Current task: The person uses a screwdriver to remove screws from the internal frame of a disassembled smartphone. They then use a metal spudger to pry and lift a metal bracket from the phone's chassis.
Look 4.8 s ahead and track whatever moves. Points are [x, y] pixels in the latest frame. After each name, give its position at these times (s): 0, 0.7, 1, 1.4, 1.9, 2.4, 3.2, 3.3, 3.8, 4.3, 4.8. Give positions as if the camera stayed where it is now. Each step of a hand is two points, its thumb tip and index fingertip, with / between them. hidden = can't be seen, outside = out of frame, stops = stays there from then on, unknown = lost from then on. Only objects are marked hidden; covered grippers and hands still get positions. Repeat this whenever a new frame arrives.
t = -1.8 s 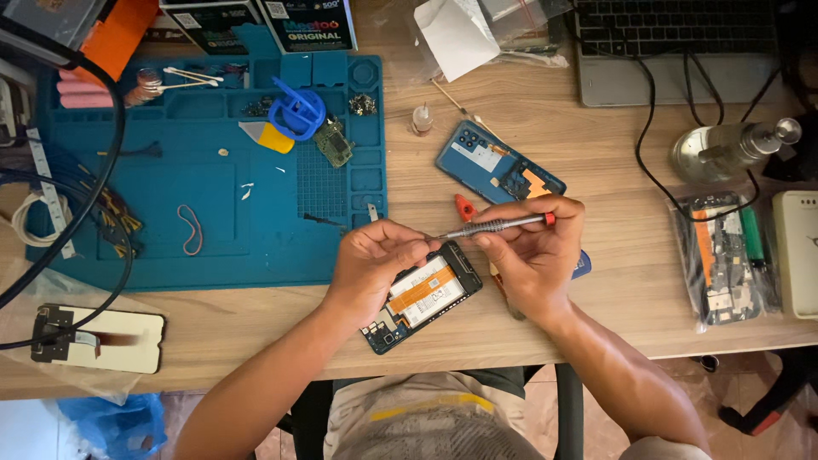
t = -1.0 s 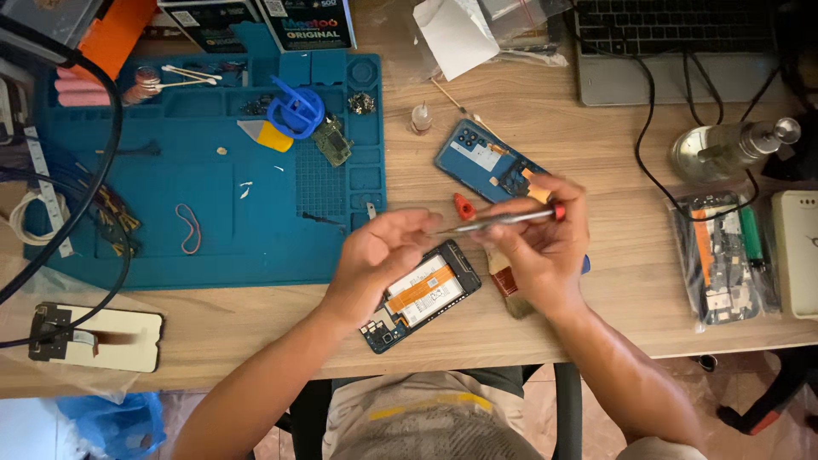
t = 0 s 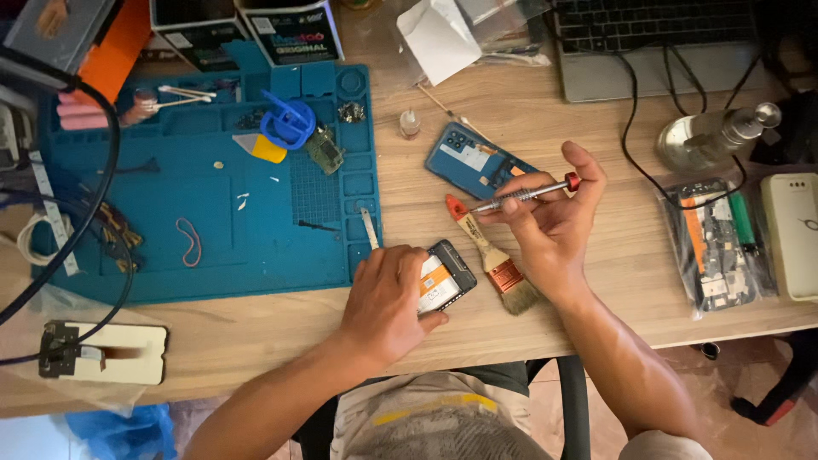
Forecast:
silver precision screwdriver with red cap: [519, 197] [524, 196] [509, 207] [474, 229] [466, 236] [452, 246] [450, 248] [447, 250] [446, 246] [438, 233] [439, 231]
left hand: [442, 324]/[424, 262] [439, 323]/[426, 234] [436, 320]/[422, 239] [436, 318]/[423, 242] [435, 318]/[421, 245] [435, 319]/[423, 246] [451, 320]/[427, 259] [450, 319]/[427, 261] [450, 326]/[426, 271] [448, 307]/[421, 262] [448, 309]/[420, 264]
right hand: [508, 203]/[561, 157] [510, 202]/[572, 151] [491, 220]/[555, 158] [458, 240]/[494, 196] [451, 239]/[480, 203] [444, 257]/[447, 237] [449, 257]/[458, 235] [448, 258]/[454, 238] [443, 267]/[443, 226] [427, 252]/[423, 205] [427, 242]/[431, 212]

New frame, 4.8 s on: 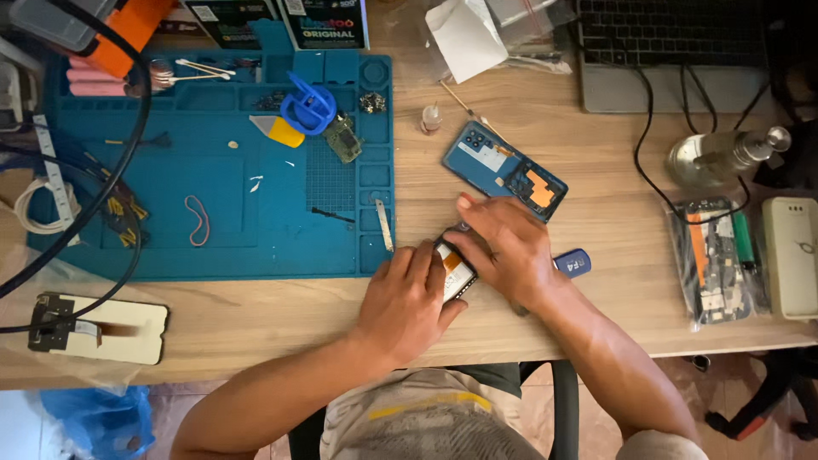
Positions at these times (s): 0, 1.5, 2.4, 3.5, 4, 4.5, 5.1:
silver precision screwdriver with red cap: [463, 225] [456, 228] [461, 226] [581, 171] [543, 181] [555, 180] [487, 210]
left hand: [459, 305]/[436, 258] [459, 305]/[436, 256] [461, 306]/[437, 257] [470, 304]/[446, 251] [467, 306]/[447, 251] [475, 302]/[449, 253] [466, 266]/[440, 212]
right hand: [448, 236]/[458, 205] [447, 236]/[446, 207] [453, 235]/[458, 203] [559, 178]/[622, 140] [526, 188]/[564, 147] [536, 188]/[583, 146] [474, 217]/[493, 194]

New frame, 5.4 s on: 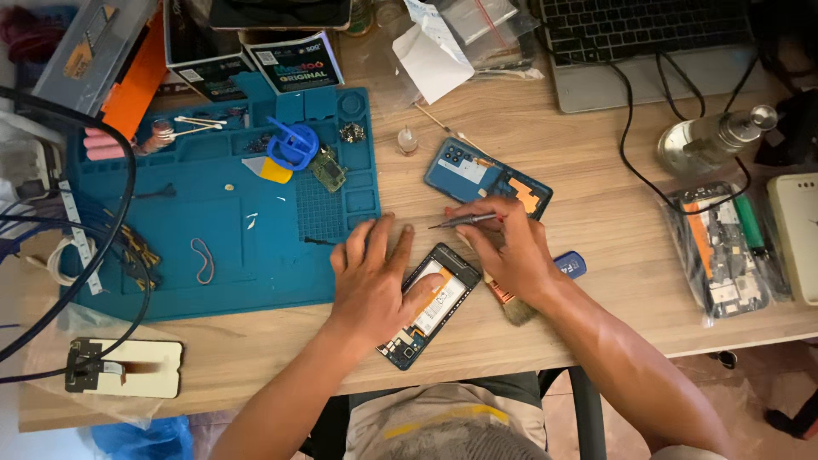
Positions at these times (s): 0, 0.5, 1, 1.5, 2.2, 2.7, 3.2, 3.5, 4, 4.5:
silver precision screwdriver with red cap: [465, 220] [455, 224] [465, 217] [478, 227] [475, 228] [474, 228] [474, 230] [473, 230] [476, 237] [491, 219]
left hand: [442, 278]/[406, 232] [439, 279]/[395, 227] [420, 267]/[397, 222] [413, 265]/[422, 253] [416, 264]/[416, 255] [413, 257]/[411, 251] [414, 258]/[412, 249] [412, 256]/[410, 250] [414, 256]/[412, 251] [406, 252]/[423, 244]
right hand: [459, 226]/[473, 205] [448, 229]/[460, 206] [455, 225]/[479, 195] [477, 237]/[505, 198] [473, 238]/[503, 199] [472, 237]/[502, 200] [471, 238]/[502, 203] [470, 239]/[503, 204] [466, 248]/[496, 209] [481, 225]/[520, 171]

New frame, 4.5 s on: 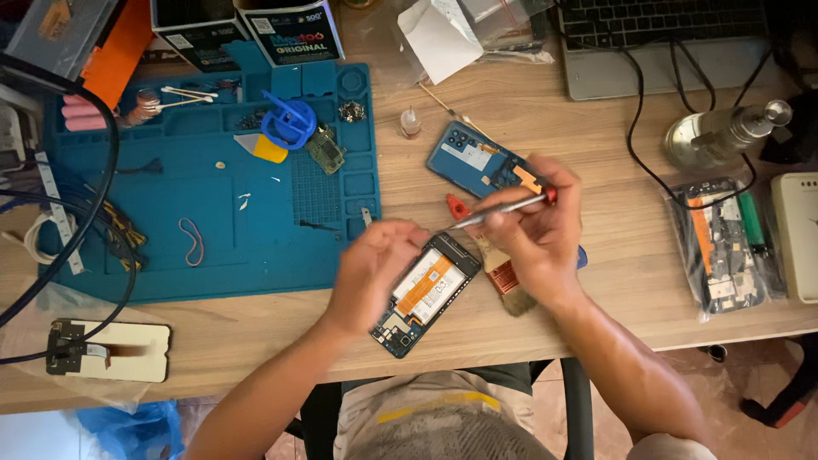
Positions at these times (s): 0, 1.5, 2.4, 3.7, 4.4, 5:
silver precision screwdriver with red cap: [498, 211] [486, 216] [473, 228] stops
left hand: [409, 242]/[426, 234] [459, 286]/[426, 237] [454, 285]/[432, 235] stops
right hand: [488, 217]/[531, 161] [480, 231]/[508, 186] [464, 239]/[482, 206] [457, 248]/[470, 206] [460, 242]/[474, 213] [458, 249]/[473, 207]

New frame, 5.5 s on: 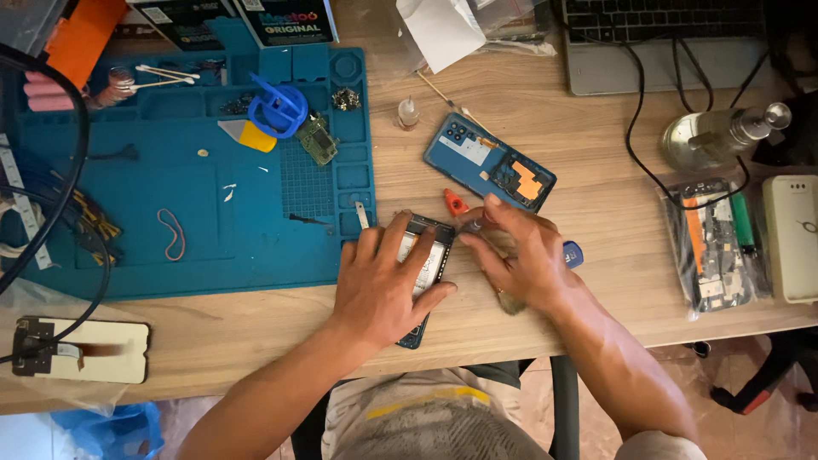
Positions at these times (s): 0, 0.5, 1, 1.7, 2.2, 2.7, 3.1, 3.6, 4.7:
silver precision screwdriver with red cap: [473, 224] [507, 206] [498, 210] [520, 210] [531, 219] [532, 230] [522, 229] [525, 231] [496, 217]
opened smartphone with exposed battery and orange cable: [417, 280] [416, 280] [415, 280] [419, 285] [425, 287] [425, 320] [402, 323] [394, 334] [422, 187]
left hand: [450, 283]/[429, 232] [443, 282]/[431, 232] [445, 290]/[430, 219] [455, 313]/[414, 239] [446, 320]/[431, 264] [435, 378]/[413, 334] [379, 400]/[396, 400] [377, 387]/[366, 353] [383, 162]/[415, 139]
right hand: [461, 236]/[484, 193] [499, 221]/[547, 168] [495, 222]/[528, 179] [503, 220]/[556, 184] [513, 227]/[560, 196] [511, 236]/[562, 211] [507, 238]/[552, 209] [520, 247]/[571, 170] [503, 219]/[519, 158]

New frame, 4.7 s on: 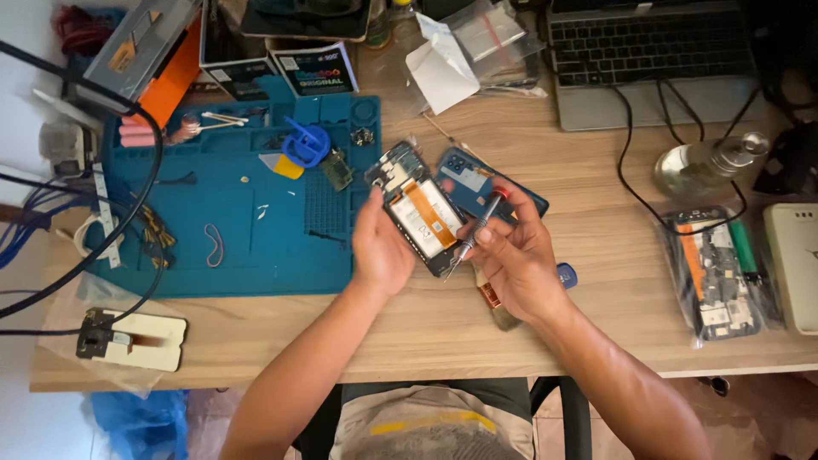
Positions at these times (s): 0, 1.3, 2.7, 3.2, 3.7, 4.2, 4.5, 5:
silver precision screwdriver with red cap: [477, 231] [465, 265] [440, 274] [448, 278] [441, 287] [439, 286] [434, 287] [427, 289]
left hand: [378, 182]/[408, 165] [367, 198]/[421, 182] [366, 200]/[419, 187] [378, 206]/[429, 193] [380, 205]/[433, 194] [382, 208]/[436, 196] [377, 206]/[431, 195] [371, 208]/[430, 196]
right hand: [480, 232]/[498, 181] [455, 280]/[514, 240] [442, 303]/[465, 259] [437, 297]/[468, 264] [429, 304]/[454, 285] [430, 297]/[447, 278] [425, 297]/[440, 283] [423, 300]/[420, 290]

